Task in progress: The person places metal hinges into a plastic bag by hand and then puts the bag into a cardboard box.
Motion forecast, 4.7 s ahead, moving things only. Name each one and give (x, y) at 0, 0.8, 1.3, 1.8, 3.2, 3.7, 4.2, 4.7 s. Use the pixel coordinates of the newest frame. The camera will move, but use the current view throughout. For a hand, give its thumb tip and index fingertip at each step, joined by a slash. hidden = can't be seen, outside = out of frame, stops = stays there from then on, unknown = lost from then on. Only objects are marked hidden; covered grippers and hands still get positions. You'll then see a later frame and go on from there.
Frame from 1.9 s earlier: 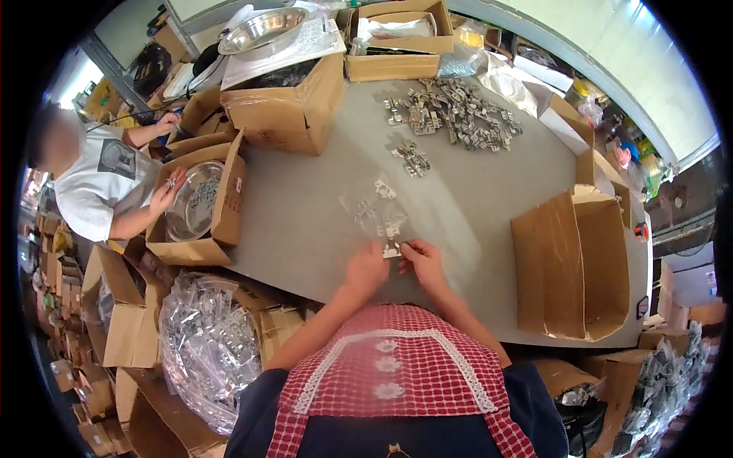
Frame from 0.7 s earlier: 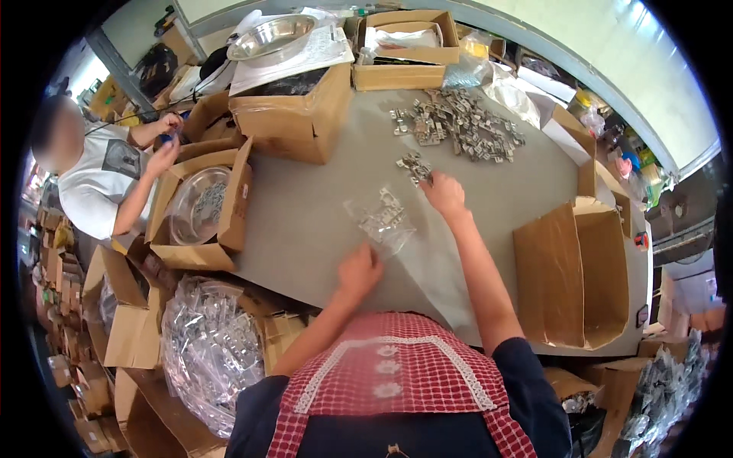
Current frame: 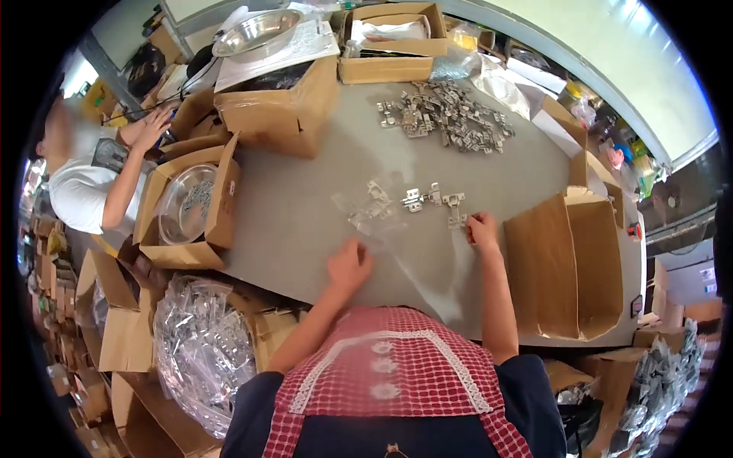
clear plastic zip bag: (370, 212) (367, 213) (371, 220) (371, 221) (370, 249) (367, 253) (257, 325) (144, 449)
metal hinge: (456, 211) (389, 260) (391, 228) hidden hidden hidden hidden hidden
left hand: (368, 254)/(362, 250) (366, 255)/(359, 253) (374, 265)/(368, 261) (370, 260)/(370, 267) (359, 288)/(363, 291) (363, 289)/(364, 294) (211, 333)/(217, 337) (150, 413)/(151, 410)
right hand: (467, 219)/(465, 221) (394, 274)/(404, 268) (391, 269)/(382, 256) (393, 274)/(390, 264) (384, 285)/(387, 293) (404, 268)/(408, 274) (508, 191)/(502, 186) (529, 168)/(528, 166)

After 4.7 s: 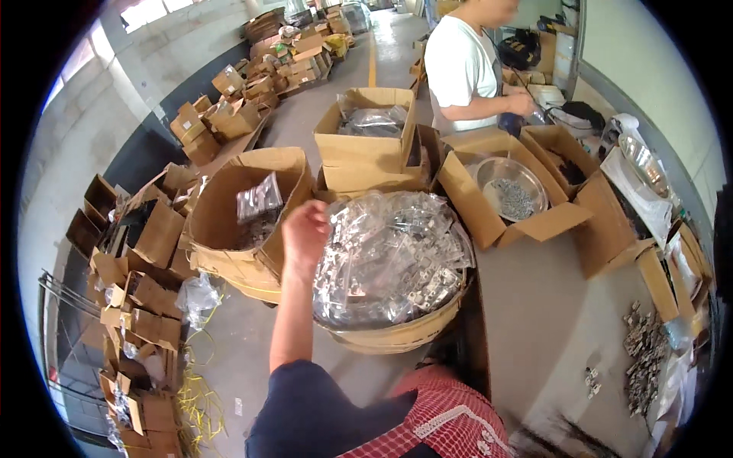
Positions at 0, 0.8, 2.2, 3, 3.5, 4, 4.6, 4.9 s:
clear plastic zip bag: hidden hidden (558, 388) (532, 364) (540, 374) (545, 372) (553, 378) (572, 380)
left hand: (309, 205)/(316, 208) (543, 315)/(547, 310) (523, 396)/(544, 408) (538, 400)/(541, 396) (544, 408)/(535, 404) (549, 398)/(542, 402) (552, 399)/(547, 401) (557, 379)/(553, 377)

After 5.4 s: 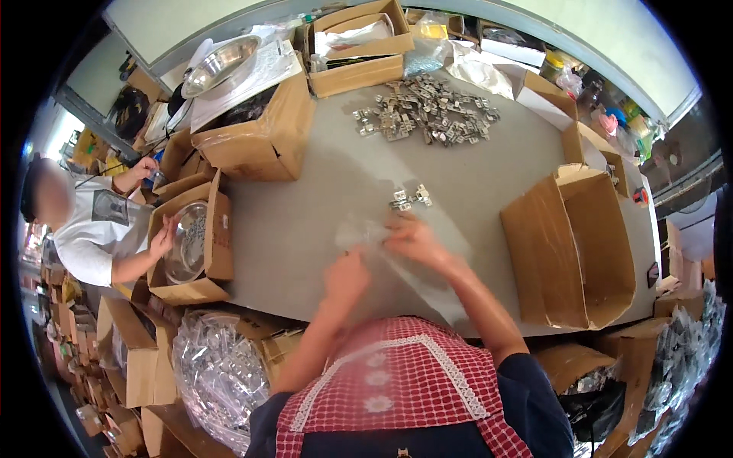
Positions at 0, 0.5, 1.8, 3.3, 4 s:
clear plastic zip bag: (361, 237) (331, 224) (374, 193) (345, 220) (332, 240)
metal hinge: (410, 197) (403, 209) (386, 190) (347, 212) (328, 234)
left hand: (361, 259)/(356, 255) (341, 244)/(337, 239) (394, 233)/(390, 229) (353, 267)/(346, 269) (323, 265)/(320, 262)
right hand: (396, 247)/(390, 225) (421, 222)/(421, 217) (402, 223)/(395, 215) (457, 228)/(464, 220) (479, 223)/(481, 213)

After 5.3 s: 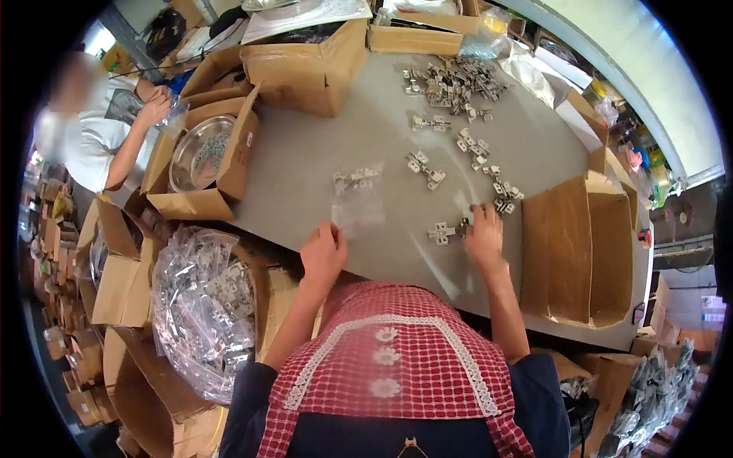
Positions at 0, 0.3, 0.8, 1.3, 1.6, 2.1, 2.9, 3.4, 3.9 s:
metal hinge: (449, 231) (454, 232) (422, 217) (381, 248) (385, 223) hidden hidden hidden hidden
metal hinge: (425, 169) (425, 169) (425, 169) (425, 169) (425, 169) (425, 169) (413, 184) (420, 183) (414, 187)
left hand: (341, 233)/(332, 234) (346, 236)/(338, 234) (346, 235)/(340, 233) (353, 239)/(346, 238) (367, 244)/(363, 240) (367, 247)/(361, 241) (358, 244)/(351, 241) stops
right hand: (465, 228)/(473, 216) (441, 244)/(455, 256) (436, 240)/(449, 237) (393, 268)/(403, 263) (380, 246)/(392, 242) (388, 244)/(378, 231) (425, 206)/(431, 183) (426, 192)/(437, 189) (424, 202)/(435, 203)

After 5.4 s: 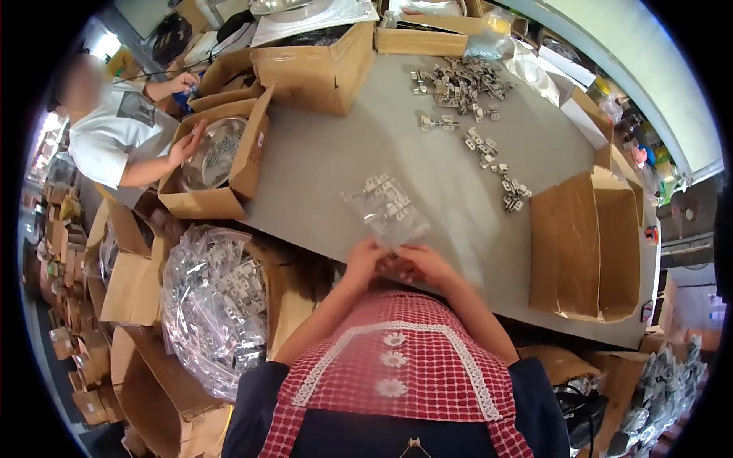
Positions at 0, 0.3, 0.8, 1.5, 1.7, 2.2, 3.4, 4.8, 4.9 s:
clear plastic zip bag: (385, 210) (384, 209) (382, 214) (378, 218) (375, 223) (373, 224) (130, 368) hidden hidden
clear plastic zip bag: hidden hidden hidden hidden hidden hidden hidden (525, 189) (489, 177)
left hand: (388, 246)/(386, 252) (382, 246)/(379, 256) (383, 253)/(379, 261) (376, 262)/(371, 268) (364, 264)/(360, 271) (348, 261)/(349, 268) (141, 404)/(133, 393) (483, 226)/(490, 219) (471, 208)/(481, 204)
right hand: (397, 250)/(393, 261) (392, 244)/(386, 254) (396, 244)/(396, 253) (394, 250)/(392, 254) (409, 248)/(409, 254) (433, 244)/(435, 249) (588, 206)/(589, 204) (495, 230)/(502, 227) (459, 237)/(466, 233)

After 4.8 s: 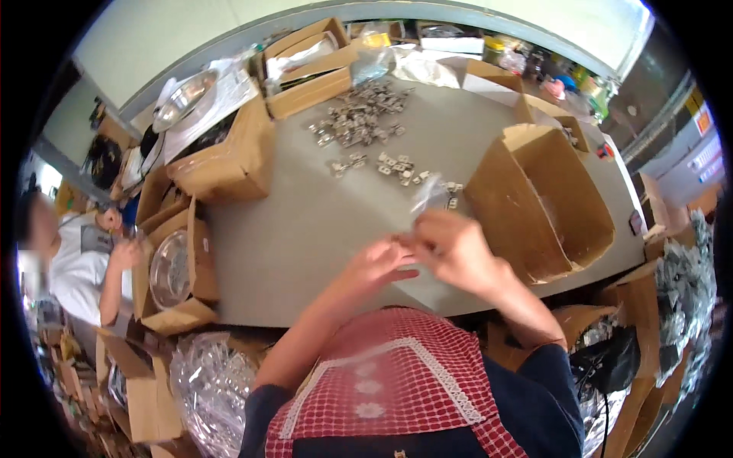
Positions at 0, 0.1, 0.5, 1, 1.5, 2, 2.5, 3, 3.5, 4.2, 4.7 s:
clear plastic zip bag: (428, 197) (393, 203) (375, 243) (361, 273) (349, 282) (332, 263) (337, 273) (329, 278) (342, 273) (337, 275) (365, 284)
left hand: (402, 251)/(414, 238) (386, 240)/(401, 229) (361, 265)/(361, 229) (338, 283)/(336, 228) (350, 263)/(349, 246) (366, 258)/(359, 256) (375, 261)/(375, 268) (370, 266)/(364, 269) (370, 269)/(367, 270) (368, 275)/(364, 273) (366, 277)/(356, 273)
right hand: (416, 249)/(421, 243) (388, 270)/(393, 263) (405, 193)/(398, 199) (375, 259)/(369, 261) (378, 259)/(376, 257) (376, 273)/(376, 272) (373, 279)/(369, 278) (366, 278)/(371, 260) (382, 270)/(377, 261) (380, 272)/(384, 269) (370, 271)/(364, 257)

